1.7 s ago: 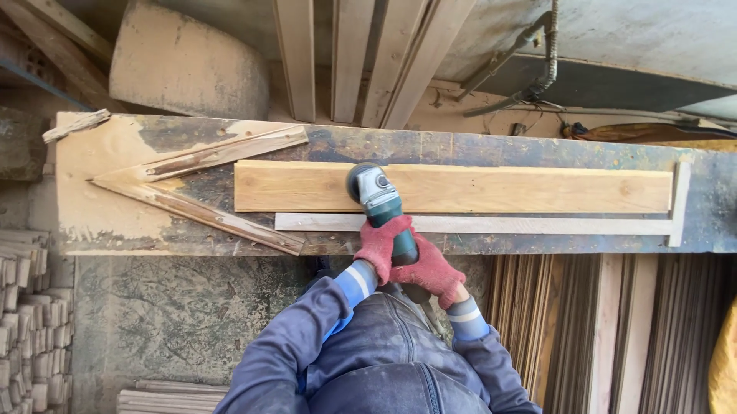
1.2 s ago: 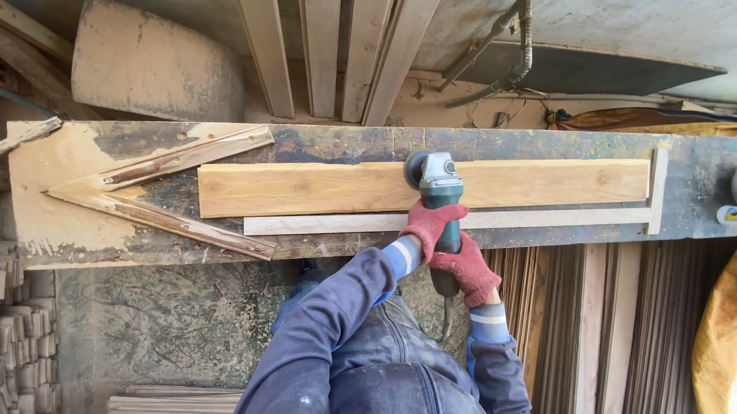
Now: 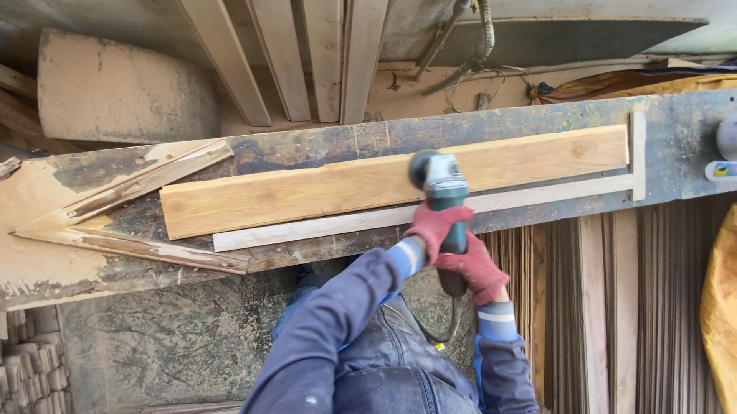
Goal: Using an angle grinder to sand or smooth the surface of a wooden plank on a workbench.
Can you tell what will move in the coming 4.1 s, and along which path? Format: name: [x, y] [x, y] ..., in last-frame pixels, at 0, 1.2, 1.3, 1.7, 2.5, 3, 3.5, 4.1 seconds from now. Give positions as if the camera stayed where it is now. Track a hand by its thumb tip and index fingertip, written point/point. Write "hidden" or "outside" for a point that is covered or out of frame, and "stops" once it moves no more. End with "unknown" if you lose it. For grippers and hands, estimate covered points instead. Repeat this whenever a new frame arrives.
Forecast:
teal and silver angle grinder: [446, 204] [359, 216] [336, 218] [318, 220] [268, 225] [188, 238] [235, 223] [344, 209]
left hand: [468, 214]/[457, 205] [385, 217]/[369, 212] [363, 219]/[349, 215] [346, 215]/[339, 217] [294, 221]/[285, 218] [216, 225]/[217, 229] [264, 221]/[259, 218] [369, 201]/[363, 204]
right hand: [422, 263]/[436, 241] [351, 283]/[363, 253] [329, 287]/[342, 256] [314, 293]/[327, 259] [270, 298]/[281, 262] [199, 303]/[210, 260] [234, 299]/[249, 257] [333, 278]/[346, 243]

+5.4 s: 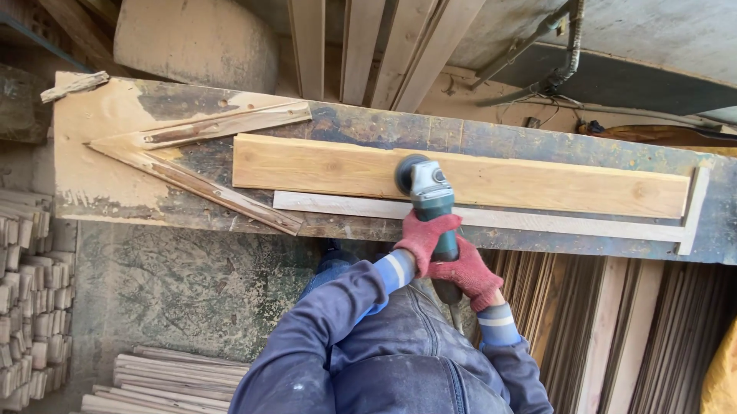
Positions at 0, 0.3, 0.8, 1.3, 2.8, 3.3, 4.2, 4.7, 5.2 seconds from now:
teal and silver angle grinder: [434, 208] [395, 206] [404, 207] [389, 206] [513, 204] [443, 193] [494, 213] [491, 214] [490, 207]
left hand: [458, 216]/[439, 210] [426, 211]/[404, 209] [427, 217]/[409, 210] [415, 211]/[399, 209] [530, 215]/[509, 205] [474, 195]/[448, 194] [518, 221]/[496, 222] [516, 227]/[492, 216] [510, 215]/[493, 214]
right hand: [418, 272]/[431, 244] [391, 273]/[403, 239] [394, 274]/[408, 244] [386, 272]/[397, 240] [488, 256]/[501, 240] [440, 255]/[447, 222] [482, 272]/[491, 249] [476, 274]/[485, 251] [482, 267]/[489, 243]

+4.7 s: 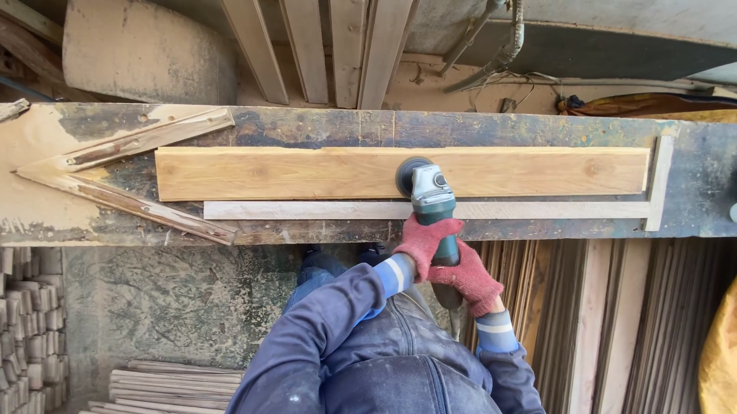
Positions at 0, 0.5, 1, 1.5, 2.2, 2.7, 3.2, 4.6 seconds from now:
teal and silver angle grinder: [434, 212] [435, 204] [488, 200] [378, 192] [206, 200] [270, 201] [231, 197] [463, 201]
left hand: [460, 223]/[439, 213] [460, 210]/[446, 210] [514, 209]/[487, 201] [404, 199]/[387, 191] [234, 199]/[232, 197] [293, 207]/[290, 200] [255, 198]/[251, 195] [488, 212]/[466, 200]
right hand: [418, 277]/[431, 251] [423, 269]/[434, 242] [461, 257]/[476, 239] [364, 260]/[378, 234] [192, 269]/[212, 231] [248, 269]/[270, 243] [214, 263]/[238, 230] [432, 254]/[448, 238]

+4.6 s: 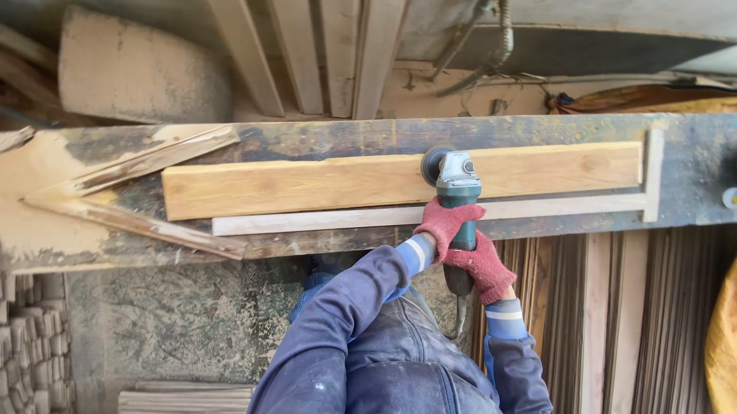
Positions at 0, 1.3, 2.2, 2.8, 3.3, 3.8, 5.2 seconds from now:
teal and silver angle grinder: [458, 201] [327, 215] [404, 223] [245, 226] [222, 211] [378, 215] [432, 211]
left hand: [484, 210]/[460, 200] [353, 219]/[340, 214] [429, 231]/[411, 223] [275, 226]/[269, 223] [248, 203]/[246, 206] [399, 228]/[387, 217] [452, 218]/[438, 214]
right hand: [433, 256]/[447, 239] [320, 282]/[335, 247] [387, 286]/[402, 262] [240, 300]/[255, 258] [218, 279]/[235, 240] [346, 276]/[366, 255] [420, 272]/[433, 249]

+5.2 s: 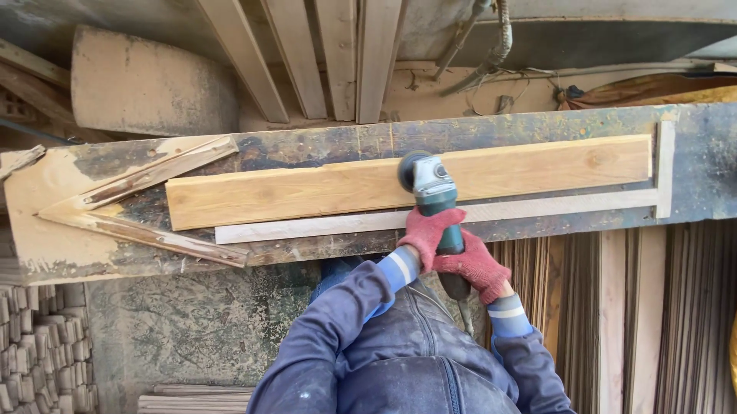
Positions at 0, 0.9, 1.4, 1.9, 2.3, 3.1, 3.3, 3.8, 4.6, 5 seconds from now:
teal and silver angle grinder: [436, 204] [441, 206] [321, 222] [302, 218] [349, 216] [191, 213] [234, 215] [435, 208] [325, 224] [240, 237]
left hand: [457, 211]/[443, 207] [463, 216]/[445, 208] [346, 224]/[335, 221] [328, 220]/[318, 217] [370, 221]/[361, 215] [209, 206]/[208, 212] [258, 208]/[255, 213] [454, 212]/[447, 210] [350, 225]/[337, 221] [264, 235]/[261, 234]
right hand: [425, 265]/[439, 242] [421, 266]/[434, 245] [318, 290]/[332, 256] [293, 285]/[310, 250] [337, 281]/[353, 257] [202, 272]/[218, 235] [240, 275]/[255, 239] [413, 264]/[429, 246] [316, 290]/[331, 260] [243, 302]/[258, 263]

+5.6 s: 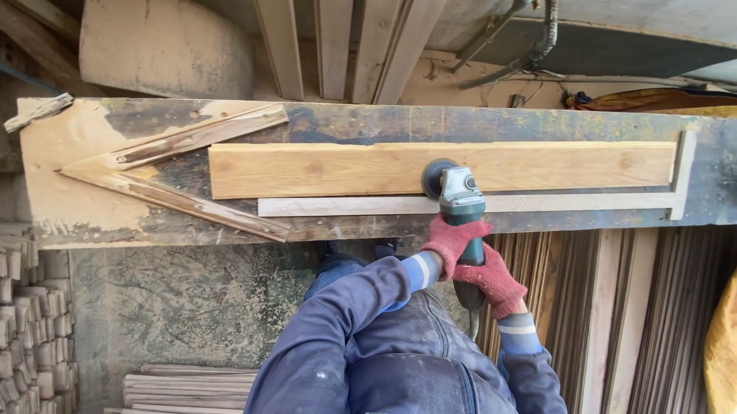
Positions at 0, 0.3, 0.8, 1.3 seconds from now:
teal and silver angle grinder: [463, 215] [435, 209] [384, 201] [580, 211]
left hand: [490, 222]/[466, 214] [463, 214]/[439, 208] [448, 214]/[431, 206] [603, 227]/[582, 218]
right hand: [442, 274]/[456, 254] [423, 272]/[435, 245] [396, 271]/[401, 212] [564, 265]/[560, 238]

